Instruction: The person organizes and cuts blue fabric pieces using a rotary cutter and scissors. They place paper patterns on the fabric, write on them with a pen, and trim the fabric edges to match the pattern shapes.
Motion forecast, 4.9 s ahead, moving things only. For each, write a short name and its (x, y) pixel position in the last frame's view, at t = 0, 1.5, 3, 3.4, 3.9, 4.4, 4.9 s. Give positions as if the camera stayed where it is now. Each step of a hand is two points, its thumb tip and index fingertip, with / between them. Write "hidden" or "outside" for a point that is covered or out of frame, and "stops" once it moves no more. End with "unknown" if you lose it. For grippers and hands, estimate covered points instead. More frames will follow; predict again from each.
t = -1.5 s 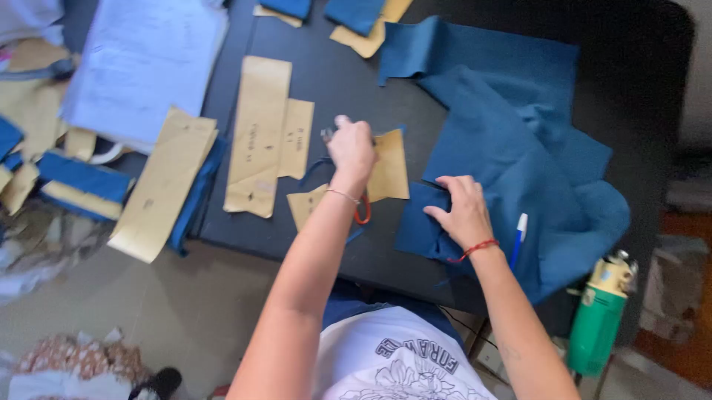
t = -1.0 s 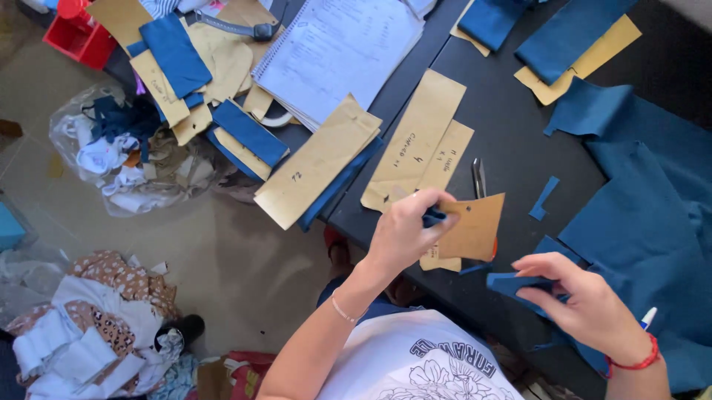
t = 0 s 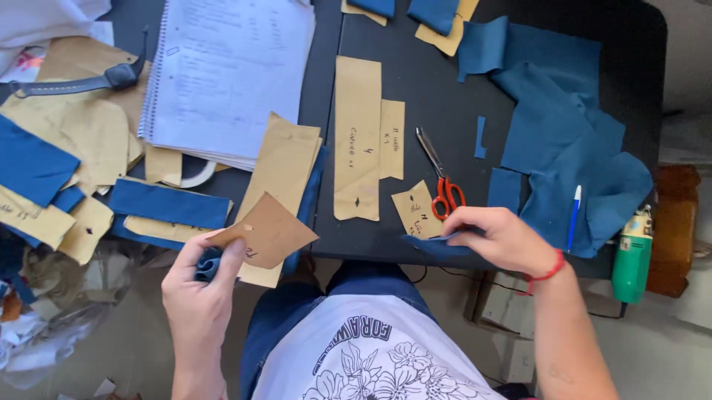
blue and white pen: (574, 218) (574, 218) (574, 218) (574, 218) (574, 218) (576, 211) (578, 203)
small squarish paper pattern: (267, 231) (417, 242) (262, 237) stops
small blue fabric cutout: (208, 264) (400, 226) (267, 225) stops
small blue fabric cutout: (436, 244) (439, 228) (281, 188) stops
small blue fabric cutout: (504, 190) (437, 207) (262, 205) stops
narrow blue fabric scrap: (481, 138) (481, 138) (481, 138) (487, 134) (401, 218) (3, 323) hidden
left hand: (238, 241)/(234, 238) (439, 222)/(440, 220) (470, 225)/(471, 216) (496, 150)/(494, 142) (419, 215)/(409, 212) (14, 312)/outside (313, 191)/(312, 176)
right hand: (451, 241)/(445, 238) (451, 210)/(450, 189) (563, 211)/(560, 206) (552, 249)/(555, 250) (517, 220)/(526, 227) (439, 220)/(449, 226) (561, 215)/(562, 206)

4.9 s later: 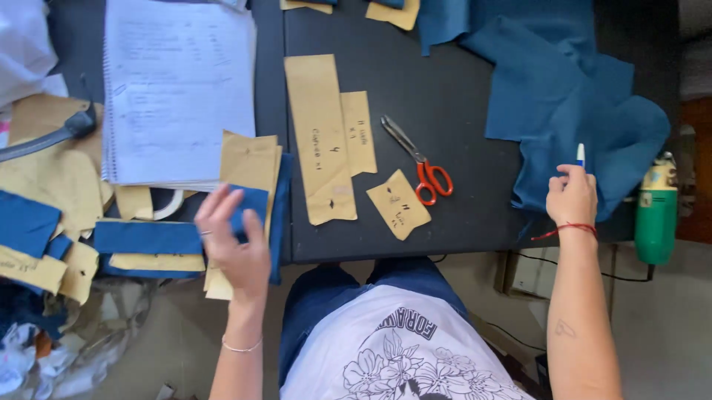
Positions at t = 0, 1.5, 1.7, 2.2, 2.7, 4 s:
large blue fabric sheet: (562, 94) (539, 97) (531, 100) (554, 107) (671, 116) (550, 91)
blue and white pen: (580, 163) (602, 166) (569, 165) (585, 165) hidden (622, 150)
left hand: (244, 209)/(238, 193) (512, 128)/(470, 113) (494, 153)/(471, 134) (530, 172)/(494, 180) (639, 127)/(611, 85) (563, 76)/(553, 73)
right hand: (558, 180)/(558, 169) (609, 164)/(612, 157) (577, 171)/(581, 158) (589, 169)/(581, 168) outside (624, 146)/(626, 150)

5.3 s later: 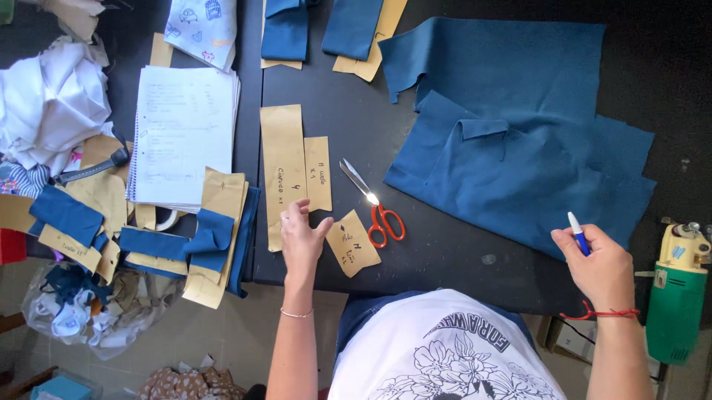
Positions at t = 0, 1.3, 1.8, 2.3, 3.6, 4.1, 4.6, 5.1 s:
large blue fabric sheet: (517, 133) (517, 133) (500, 136) (481, 144) stops
blue and white pen: (580, 237) (600, 228) (633, 250) (641, 258) (465, 197) (455, 189) (485, 211) (617, 286)
paper pattern marked M cuello: (318, 172) (552, 208) (599, 235) (598, 239) hidden (617, 155) stops
paper pattern marked Polo cuello 2XL: (161, 50) hidden hidden hidden (141, 31) outside (443, 169) (622, 240)
left hand: (330, 219)/(307, 203) (516, 210)/(515, 197) (420, 182)/(404, 181) (421, 199)/(422, 172) (177, 58)/(143, 51) outside/(71, 5) (428, 147)/(431, 156) (556, 219)/(566, 193)
right hand: (558, 234)/(565, 242) (569, 224)/(583, 224) (615, 246)/(630, 242) (619, 251)/(633, 247) (445, 185)/(438, 195) (435, 181)/(425, 187) (459, 209)/(455, 217) (570, 269)/(576, 263)

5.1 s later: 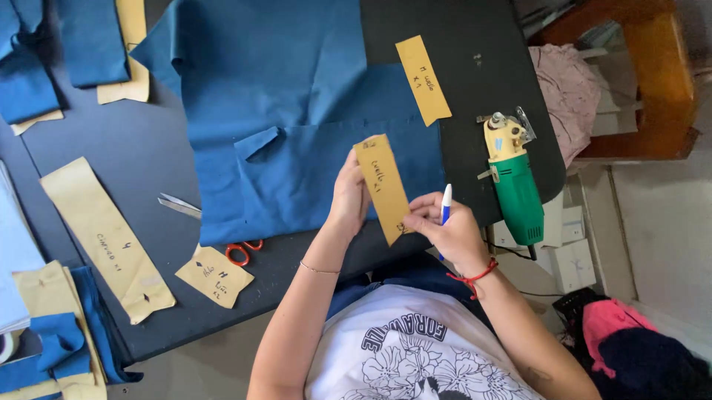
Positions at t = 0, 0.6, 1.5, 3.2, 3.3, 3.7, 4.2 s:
blue and white pen: (445, 213) (432, 212) (137, 250) (86, 261) (90, 264) (65, 292) (17, 333)
paper pattern marked Polo cuello 2XL: (384, 189) (386, 182) (139, 214) (92, 223) (96, 228) (76, 266) (63, 308)
spiral notebook: (13, 250) (13, 250) (3, 234) outside stops
left hand: (368, 177)/(368, 147) (329, 201)/(330, 178) outside outside unknown
right hand: (403, 217)/(409, 206) (396, 214)/(400, 205) (111, 258)/(121, 247) (69, 264)/(74, 258) (73, 268)/(77, 260) (44, 305)/(56, 289) (0, 346)/(12, 353)

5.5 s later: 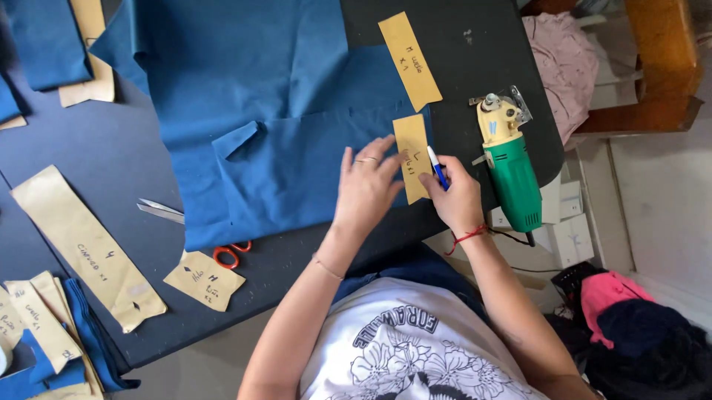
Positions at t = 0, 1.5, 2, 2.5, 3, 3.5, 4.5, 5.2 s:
blue and white pen: (439, 172) (441, 154) (445, 121) (484, 41) (484, 36) (448, 153) (510, 147) (452, 119)
paper pattern marked L cuello: (414, 159) (457, 61) (457, 61) (456, 64) (459, 57) (416, 171) (417, 165) (417, 165)
left hand: (395, 185)/(399, 155) (251, 216)/(242, 198) (237, 169)/(239, 159) (306, 160)/(320, 140) (430, 204)/(441, 162) (389, 151)/(390, 120) (421, 194)/(422, 142) (427, 204)/(417, 142)
right hand: (421, 174)/(433, 162) (435, 176)/(429, 165) (427, 135)/(442, 137) (463, 65)/(478, 52) (466, 49)/(477, 55) (418, 159)/(434, 152) (510, 126)/(489, 140) (425, 121)/(424, 114)

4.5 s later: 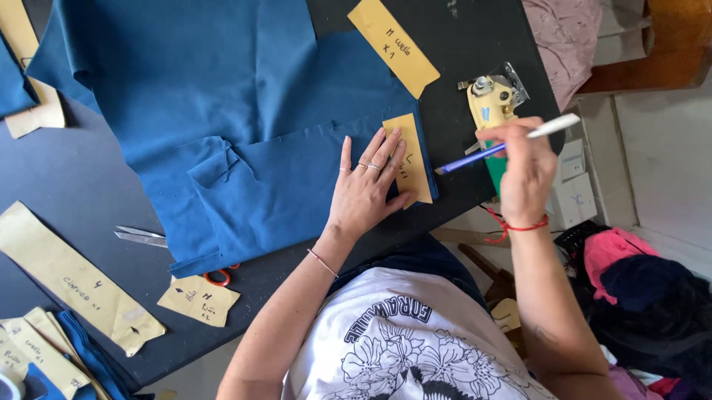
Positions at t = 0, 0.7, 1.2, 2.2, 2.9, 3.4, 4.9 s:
blue and white pen: (506, 144) (440, 112) (453, 115) (465, 243) (417, 168) (400, 82) (468, 144)
paper pattern marked M cuello: (393, 46) (393, 46) (393, 46) (393, 46) (393, 46) (393, 46) (375, 170)
left hand: (413, 193)/(409, 140) (421, 203)/(404, 139) (418, 199)/(403, 140) (424, 193)/(408, 128) (434, 211)/(438, 203) (429, 204)/(437, 168) (363, 184)/(347, 175)
right hand: (504, 122)/(483, 136) (411, 116)/(409, 109) (428, 115)/(425, 109) (445, 222)/(439, 217) (392, 197)/(401, 188) (377, 119)/(379, 118) (452, 133)/(428, 144)

